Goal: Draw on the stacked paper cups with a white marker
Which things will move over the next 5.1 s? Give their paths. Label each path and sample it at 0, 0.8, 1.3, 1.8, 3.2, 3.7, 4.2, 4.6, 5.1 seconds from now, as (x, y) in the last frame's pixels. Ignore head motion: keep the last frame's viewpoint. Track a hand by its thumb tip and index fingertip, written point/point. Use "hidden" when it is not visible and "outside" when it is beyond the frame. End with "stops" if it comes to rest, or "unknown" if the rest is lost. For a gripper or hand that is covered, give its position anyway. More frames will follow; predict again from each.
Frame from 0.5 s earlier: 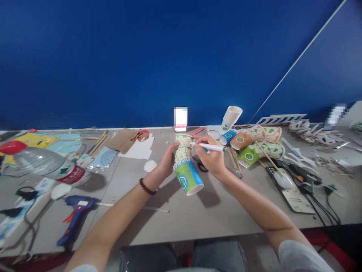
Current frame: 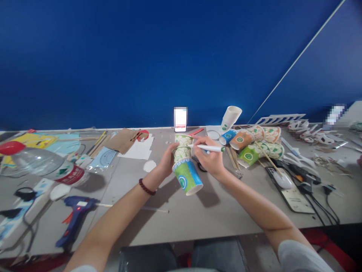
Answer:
white marker with green end: (209, 148) (210, 146) (208, 140) (204, 141) (202, 142) (201, 142) (209, 140) stops
right hand: (196, 147)/(196, 148) (197, 145)/(197, 146) (195, 142)/(196, 133) (192, 146)/(194, 136) (194, 150)/(192, 138) (190, 149)/(190, 138) (198, 142)/(198, 134) (200, 138)/(200, 134) (197, 139)/(198, 134)

